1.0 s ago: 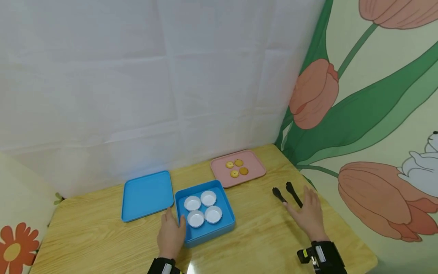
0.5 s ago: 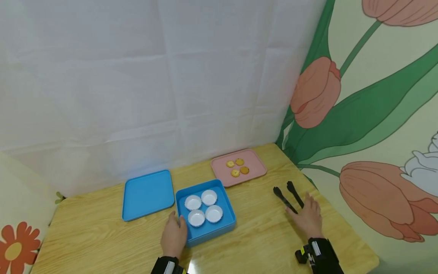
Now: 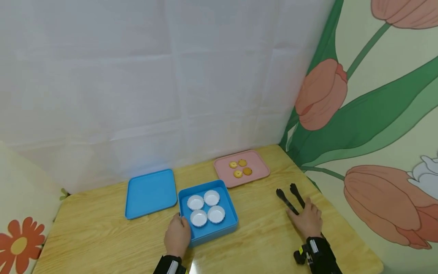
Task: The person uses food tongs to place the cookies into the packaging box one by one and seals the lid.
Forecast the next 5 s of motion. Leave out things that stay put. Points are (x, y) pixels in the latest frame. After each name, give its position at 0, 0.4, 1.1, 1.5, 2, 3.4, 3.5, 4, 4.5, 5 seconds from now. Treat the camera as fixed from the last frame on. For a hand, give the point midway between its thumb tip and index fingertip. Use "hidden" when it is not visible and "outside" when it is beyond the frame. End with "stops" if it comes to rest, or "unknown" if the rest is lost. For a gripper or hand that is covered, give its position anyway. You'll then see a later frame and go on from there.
black-tipped metal food tongs: (304, 212) (304, 212) (303, 212) (295, 205) (271, 185) (256, 179) (256, 179) (257, 179) (251, 178) (240, 193)
small yellow cookie: (238, 174) (238, 174) (238, 174) (238, 174) (238, 174) (238, 172) (238, 172) (237, 170) (226, 166) (213, 186)
right hand: (293, 205) (293, 206) (292, 207) (285, 197) (259, 179) (240, 177) (240, 177) (241, 175) (234, 173) (221, 191)

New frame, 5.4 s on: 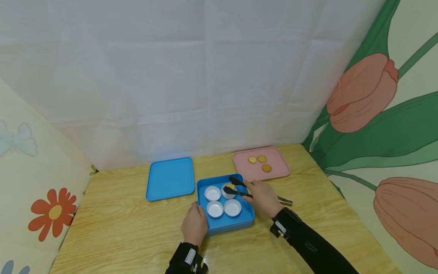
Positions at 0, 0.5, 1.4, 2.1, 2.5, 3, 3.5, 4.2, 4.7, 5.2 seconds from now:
black-tipped metal food tongs: (259, 195) (258, 195) (271, 184) (285, 177) stops
right hand: (237, 191) (236, 192) (251, 177) (269, 167) (271, 169) (272, 173) (272, 173) (270, 175) (271, 176) (271, 172)

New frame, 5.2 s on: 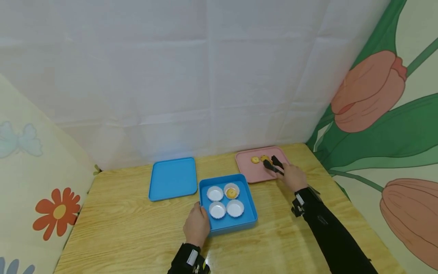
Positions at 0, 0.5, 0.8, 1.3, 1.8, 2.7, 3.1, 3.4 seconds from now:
black-tipped metal food tongs: (290, 177) (282, 179) (275, 194) (269, 210) (269, 215) (286, 188) (290, 172) (289, 169)
round golden-brown cookie: (270, 162) (253, 161) (240, 176) (235, 199) (235, 207) stops
right hand: (275, 172) (262, 171) (253, 186) (246, 206) (245, 211) (268, 181) (273, 167) (274, 164)

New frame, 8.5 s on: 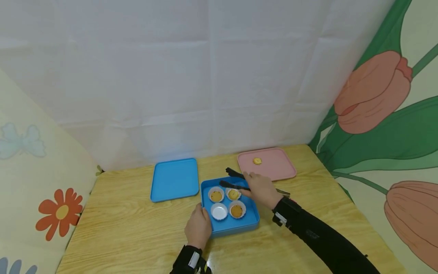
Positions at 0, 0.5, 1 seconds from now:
black-tipped metal food tongs: (256, 187) (275, 174) (280, 170)
right hand: (235, 183) (257, 168) (265, 168)

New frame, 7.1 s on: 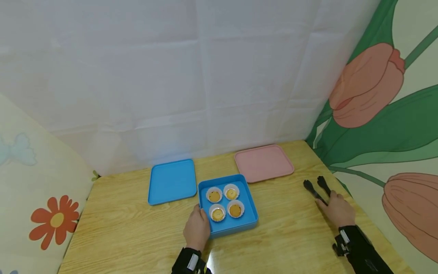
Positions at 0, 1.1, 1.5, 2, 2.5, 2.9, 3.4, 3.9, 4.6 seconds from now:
blue square box lid: (172, 181) (172, 181) (172, 181) (172, 181) (172, 181) (172, 182) (171, 185) (167, 180) (196, 183)
left hand: (195, 209) (195, 209) (195, 210) (188, 203) (185, 197) (186, 199) (184, 202) (171, 182) (180, 173)
right hand: (320, 200) (320, 203) (319, 203) (310, 196) (290, 200) (288, 203) (284, 206) (279, 205) (245, 195)

